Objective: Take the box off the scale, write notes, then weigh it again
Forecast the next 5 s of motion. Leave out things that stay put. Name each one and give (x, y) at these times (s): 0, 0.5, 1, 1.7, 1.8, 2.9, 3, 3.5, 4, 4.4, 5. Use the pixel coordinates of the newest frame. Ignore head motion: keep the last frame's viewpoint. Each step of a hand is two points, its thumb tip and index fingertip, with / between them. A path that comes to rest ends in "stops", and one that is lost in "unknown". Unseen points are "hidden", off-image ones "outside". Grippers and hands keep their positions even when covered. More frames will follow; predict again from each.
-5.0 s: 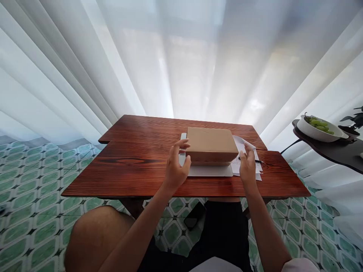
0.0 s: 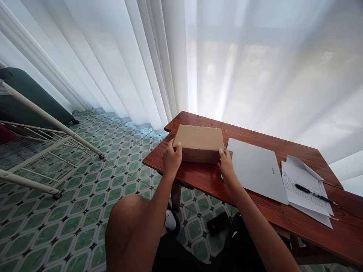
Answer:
black pen: (313, 194) (313, 194) (313, 194) (313, 194) (313, 194) (313, 194) (313, 194) (305, 189) (329, 194) outside outside
left hand: (178, 142)/(175, 138) (178, 143)/(174, 137) (182, 145)/(179, 132) (240, 180)/(260, 174) (244, 183)/(262, 178) (311, 224)/(312, 220) (320, 225)/(322, 220) (324, 226)/(324, 214) (319, 225)/(315, 220) (323, 226)/(323, 217) (323, 226)/(323, 218)

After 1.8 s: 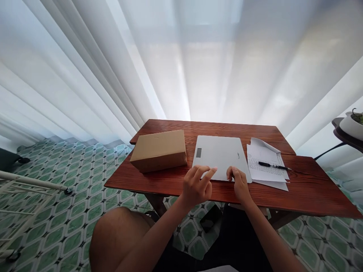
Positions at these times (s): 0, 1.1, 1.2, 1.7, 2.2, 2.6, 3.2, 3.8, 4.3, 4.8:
black pen: (273, 166) (273, 166) (273, 166) (268, 165) (284, 164) (311, 175) (308, 176) stops
left hand: (205, 178)/(217, 169) (271, 195)/(272, 190) (277, 193)/(280, 188) (283, 192)/(283, 182) (281, 192)/(279, 189) (283, 192)/(284, 184) stops
right hand: (233, 165)/(229, 179) (280, 165)/(277, 164) (284, 163)/(281, 160) (278, 167)/(276, 163) (284, 166)/(284, 165) (297, 166)/(297, 167) (288, 167)/(289, 176) (285, 168)/(292, 176) stops

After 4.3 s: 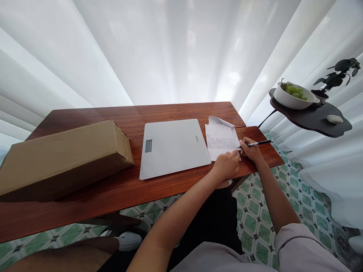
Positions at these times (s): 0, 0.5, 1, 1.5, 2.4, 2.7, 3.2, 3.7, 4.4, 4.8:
black pen: (255, 144) (254, 143) (254, 143) (254, 142) (258, 142) (261, 145) (229, 132) (223, 135) (223, 138) (223, 138)
left hand: (237, 163)/(238, 156) (237, 163)/(238, 157) (237, 163)/(238, 157) (237, 163)/(238, 157) (237, 163)/(238, 157) (238, 163)/(238, 158) (237, 164)/(237, 160) (238, 164)/(237, 164) (238, 165)/(236, 166) (238, 168)/(232, 171)
right hand: (238, 141)/(244, 147) (238, 141)/(244, 148) (238, 141)/(244, 147) (238, 141)/(244, 147) (243, 138)/(246, 145) (247, 134)/(247, 138) (235, 133)/(235, 129) (232, 135)/(231, 134) (233, 132)/(231, 137) (233, 132)/(231, 138)

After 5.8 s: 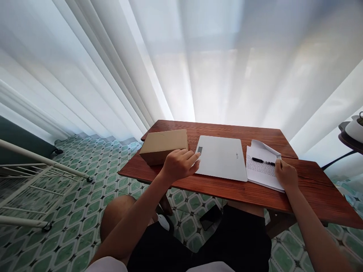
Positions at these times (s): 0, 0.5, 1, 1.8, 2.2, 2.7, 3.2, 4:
left hand: (197, 158)/(198, 155) (155, 146)/(159, 145) (131, 142)/(140, 145) (138, 144)/(134, 134) (148, 147)/(142, 142) (148, 148)/(146, 145) (148, 148)/(145, 144) (143, 145)/(143, 141)
right hand: (277, 161)/(275, 166) (279, 162)/(279, 168) (289, 155)/(286, 162) (193, 140)/(195, 137) (182, 145)/(190, 138) (183, 145)/(187, 140) (184, 145)/(187, 140) (182, 144)/(185, 137)

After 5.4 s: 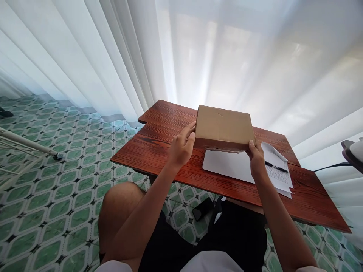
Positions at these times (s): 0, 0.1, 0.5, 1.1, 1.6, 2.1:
brown cardboard box: (224, 129) (228, 130) (241, 137) (246, 144) stops
left hand: (193, 132)/(197, 122) (197, 133)/(202, 123) (211, 138)/(215, 130) (219, 142)/(222, 136) stops
right hand: (250, 140)/(249, 131) (255, 141)/(253, 132) (267, 149)/(264, 140) (271, 155)/(268, 147) (270, 155)/(265, 147) (270, 155)/(265, 148)

